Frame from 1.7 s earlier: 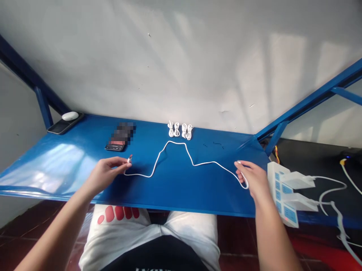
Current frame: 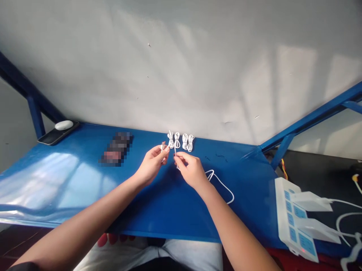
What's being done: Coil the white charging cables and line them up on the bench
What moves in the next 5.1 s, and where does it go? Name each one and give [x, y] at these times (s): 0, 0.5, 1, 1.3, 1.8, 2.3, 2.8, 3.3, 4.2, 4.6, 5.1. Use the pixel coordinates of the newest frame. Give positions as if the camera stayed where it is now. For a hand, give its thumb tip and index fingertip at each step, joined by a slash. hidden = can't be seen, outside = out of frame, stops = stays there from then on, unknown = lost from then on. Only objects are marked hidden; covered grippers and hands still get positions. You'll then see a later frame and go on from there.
white charging cable: [208, 172] [203, 172] [198, 165] [180, 171] [179, 166] [173, 162] [177, 164] [179, 165] [175, 169] [178, 169] [177, 175]
left hand: [171, 149]/[168, 153] [172, 152]/[169, 149] [172, 156]/[171, 148] [177, 164]/[177, 158] [171, 155]/[173, 154] [176, 156]/[181, 160] [174, 156]/[179, 160] [172, 153]/[176, 157] [166, 147]/[170, 151] [185, 190]/[183, 167] [182, 183]/[178, 178]
right hand: [175, 158]/[173, 159] [169, 170]/[170, 170] [171, 172]/[171, 171] [171, 175]/[179, 173] [183, 167]/[181, 169] [177, 158]/[177, 160] [178, 159]/[177, 156] [175, 160]/[179, 156] [180, 164]/[179, 171] [181, 163]/[179, 170] [178, 161]/[177, 167]

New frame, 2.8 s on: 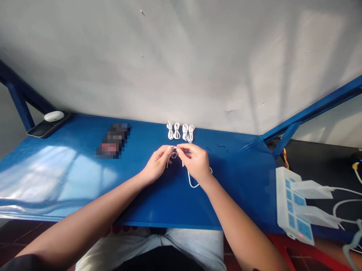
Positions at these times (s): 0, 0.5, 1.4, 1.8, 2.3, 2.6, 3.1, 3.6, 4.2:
white charging cable: [176, 156] [178, 156] [174, 160] [177, 160] [177, 166] [172, 158] [169, 156] [168, 155] [161, 154]
left hand: [173, 147]/[178, 151] [171, 144]/[175, 149] [165, 138]/[169, 143] [185, 182]/[183, 159] [182, 174]/[177, 170] [181, 163]/[171, 159] [179, 159]/[174, 158] [173, 147]/[172, 154] [161, 136]/[161, 140]
right hand: [178, 150]/[176, 147] [174, 152]/[179, 147] [179, 156]/[178, 163] [181, 154]/[178, 162] [177, 152]/[177, 159] [175, 156]/[176, 167] [174, 157]/[174, 157] [174, 161]/[174, 166] [172, 165]/[172, 160]

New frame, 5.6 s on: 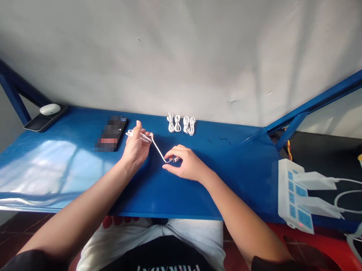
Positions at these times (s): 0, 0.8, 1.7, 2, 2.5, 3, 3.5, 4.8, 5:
white charging cable: [148, 139] [173, 150] [171, 153] [170, 150] [172, 150] [173, 151] [174, 153] [172, 144] [170, 143]
left hand: [139, 118]/[140, 128] [175, 143]/[177, 144] [184, 159]/[177, 140] [183, 161]/[172, 131] [180, 162]/[168, 128] [181, 160]/[181, 150] [186, 161]/[175, 165] [180, 150]/[173, 153] [179, 149]/[171, 152]
right hand: [165, 165]/[166, 162] [178, 147]/[175, 145] [174, 149]/[176, 142] [173, 150]/[170, 141] [176, 151]/[168, 140] [177, 151]/[175, 147] [176, 153]/[174, 148] [207, 134]/[204, 130] [226, 139]/[228, 135]

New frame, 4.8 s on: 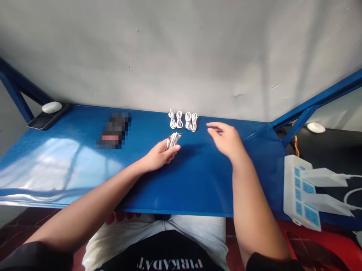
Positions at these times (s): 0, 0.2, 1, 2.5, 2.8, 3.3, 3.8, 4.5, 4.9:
white charging cable: [173, 141] [171, 140] [165, 138] [175, 139] [176, 136] [175, 137] [172, 136] [174, 138] [177, 145]
black twist tie: [227, 135] [227, 135] [226, 138] [174, 141] [175, 140] [175, 139] [171, 139] [172, 140] [174, 148]
left hand: [181, 146]/[174, 150] [180, 145]/[172, 149] [175, 139]/[170, 144] [172, 140]/[177, 142] [176, 139]/[178, 146] [173, 136]/[177, 143] [171, 136]/[176, 139] [172, 139]/[171, 143] [175, 146]/[179, 147]
right hand: [209, 130]/[206, 126] [229, 135]/[231, 131] [230, 141]/[228, 139] [174, 143]/[177, 144] [176, 142]/[172, 143] [177, 139]/[171, 141] [174, 141]/[180, 141] [174, 143]/[177, 131] [172, 156]/[171, 147]

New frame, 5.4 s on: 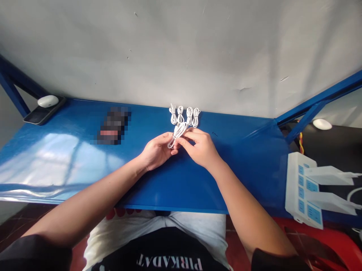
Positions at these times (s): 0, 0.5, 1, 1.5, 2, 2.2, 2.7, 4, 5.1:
white charging cable: [178, 133] [182, 130] [181, 132] [177, 137] [174, 137] [173, 137] [173, 136] [175, 137] [173, 139]
left hand: [174, 135]/[176, 140] [176, 133]/[183, 142] [178, 135]/[182, 142] [180, 138]/[183, 137] [178, 137]/[181, 138] [177, 135]/[180, 140] [179, 138]/[177, 138] [181, 142]/[181, 140] [178, 139]/[179, 138]

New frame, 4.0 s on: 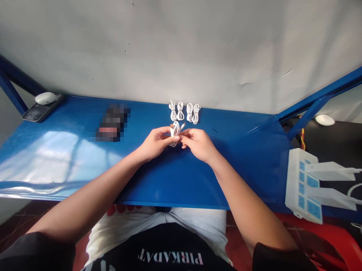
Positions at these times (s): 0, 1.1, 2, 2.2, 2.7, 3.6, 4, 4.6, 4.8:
white charging cable: [175, 133] [173, 135] [172, 134] [172, 134] [171, 129] [164, 108] stops
left hand: [181, 139]/[182, 136] [178, 135]/[179, 135] [179, 136]/[176, 130] [179, 136]/[174, 129] [176, 132]/[173, 127] [166, 106]/[162, 109] [179, 133]/[176, 124] [179, 143]/[180, 130] [180, 143]/[180, 131]
right hand: [175, 136]/[177, 139] [181, 136]/[178, 138] [177, 134]/[176, 135] [180, 133]/[177, 136] [178, 133]/[176, 129] [182, 133]/[180, 136] [187, 128]/[185, 130] [181, 132]/[179, 129] [180, 132]/[180, 129]

